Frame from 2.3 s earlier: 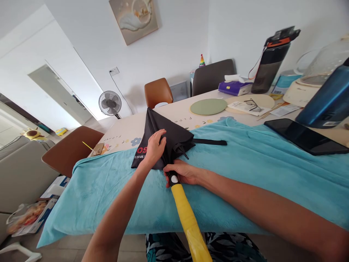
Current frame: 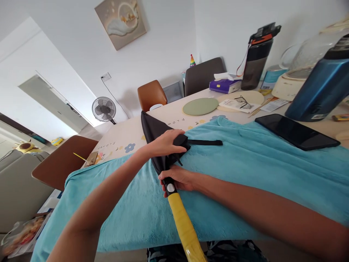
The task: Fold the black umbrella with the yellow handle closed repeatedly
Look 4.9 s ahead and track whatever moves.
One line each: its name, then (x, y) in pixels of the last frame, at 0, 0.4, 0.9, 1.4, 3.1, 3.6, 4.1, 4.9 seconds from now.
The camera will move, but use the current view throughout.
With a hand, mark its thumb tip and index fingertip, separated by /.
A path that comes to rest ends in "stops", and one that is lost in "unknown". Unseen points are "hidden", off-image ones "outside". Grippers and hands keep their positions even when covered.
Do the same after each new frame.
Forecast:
black umbrella with yellow handle: (165, 160) (165, 154) (159, 156) (160, 158) (162, 146) (166, 149) (163, 154) (164, 152)
left hand: (183, 149)/(187, 133) (157, 131)/(168, 128) (123, 174)/(128, 173) (150, 152)/(155, 146) unknown
right hand: (160, 179)/(163, 178) (160, 179)/(162, 178) (157, 183)/(162, 181) (155, 182)/(159, 180) (159, 164)/(162, 165) (164, 168)/(168, 170) (159, 180)/(166, 179) (163, 183)/(167, 175)

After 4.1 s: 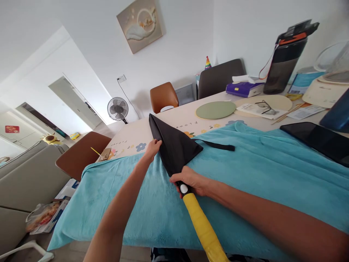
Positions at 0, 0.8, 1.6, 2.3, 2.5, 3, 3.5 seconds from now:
black umbrella with yellow handle: (174, 156) (176, 154) (167, 150) (174, 159) (175, 159) (169, 152) (163, 151)
right hand: (171, 182)/(177, 182) (174, 185)/(179, 178) (164, 168)/(168, 172) (166, 168)/(168, 170) (166, 169)/(167, 169) (165, 168)/(167, 169) (165, 161)/(166, 170)

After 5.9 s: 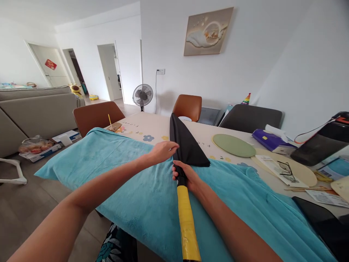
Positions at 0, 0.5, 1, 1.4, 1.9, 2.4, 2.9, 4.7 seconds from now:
black umbrella with yellow handle: (183, 153) (182, 147) (181, 147) (181, 150) (179, 151) (177, 152) (178, 153) (184, 146)
left hand: (175, 148)/(179, 149) (204, 157)/(205, 159) (204, 143)/(207, 142) (159, 130)/(162, 129) (150, 140)/(153, 139) (146, 144)/(148, 142) (175, 169)/(174, 171) unknown
right hand: (173, 161)/(174, 165) (176, 165)/(174, 165) (175, 165)/(175, 164) (176, 161)/(177, 163) (178, 159)/(178, 162) (177, 161)/(180, 164) (176, 160)/(177, 163) (181, 153)/(181, 157)

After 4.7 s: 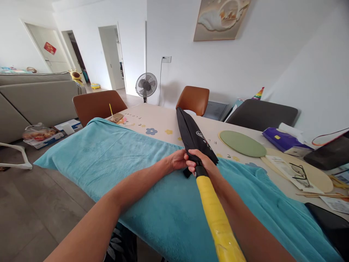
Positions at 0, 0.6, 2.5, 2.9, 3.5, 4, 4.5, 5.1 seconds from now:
black umbrella with yellow handle: (192, 143) (185, 148) (183, 150) (183, 151) (184, 148) (190, 143) (190, 144) (187, 137)
right hand: (188, 150)/(188, 154) (178, 158)/(179, 163) (177, 158)/(179, 161) (177, 159)/(177, 162) (180, 159)/(181, 161) (182, 152)/(182, 155) (185, 156)/(187, 160) (177, 159)/(180, 160)

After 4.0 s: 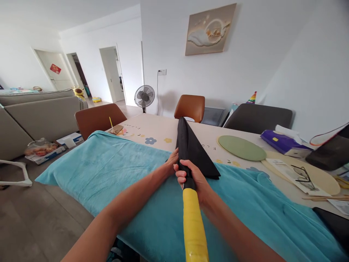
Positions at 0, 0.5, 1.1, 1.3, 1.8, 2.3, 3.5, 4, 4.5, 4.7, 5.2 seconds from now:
black umbrella with yellow handle: (188, 151) (187, 152) (184, 145) (186, 146) (191, 154) (185, 152) (179, 153) (191, 148) (191, 151) (191, 153) (191, 145)
right hand: (180, 161)/(180, 164) (184, 164)/(186, 168) (176, 167)/(179, 169) (177, 168)/(179, 169) (176, 164)/(178, 167) (177, 164)/(180, 168) (179, 162)/(183, 166) (184, 154)/(183, 158) (182, 159)/(182, 162) (179, 164)/(180, 167) (179, 166)/(180, 167)

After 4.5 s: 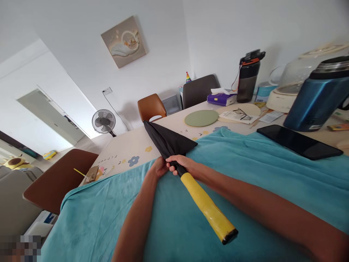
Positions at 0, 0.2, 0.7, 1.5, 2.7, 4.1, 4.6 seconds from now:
right hand: (166, 161)/(168, 163) (167, 166)/(169, 168) (168, 168)/(170, 168) (167, 166)/(170, 167) (168, 164)/(172, 165) (163, 175)/(165, 175) (163, 167)/(162, 169)

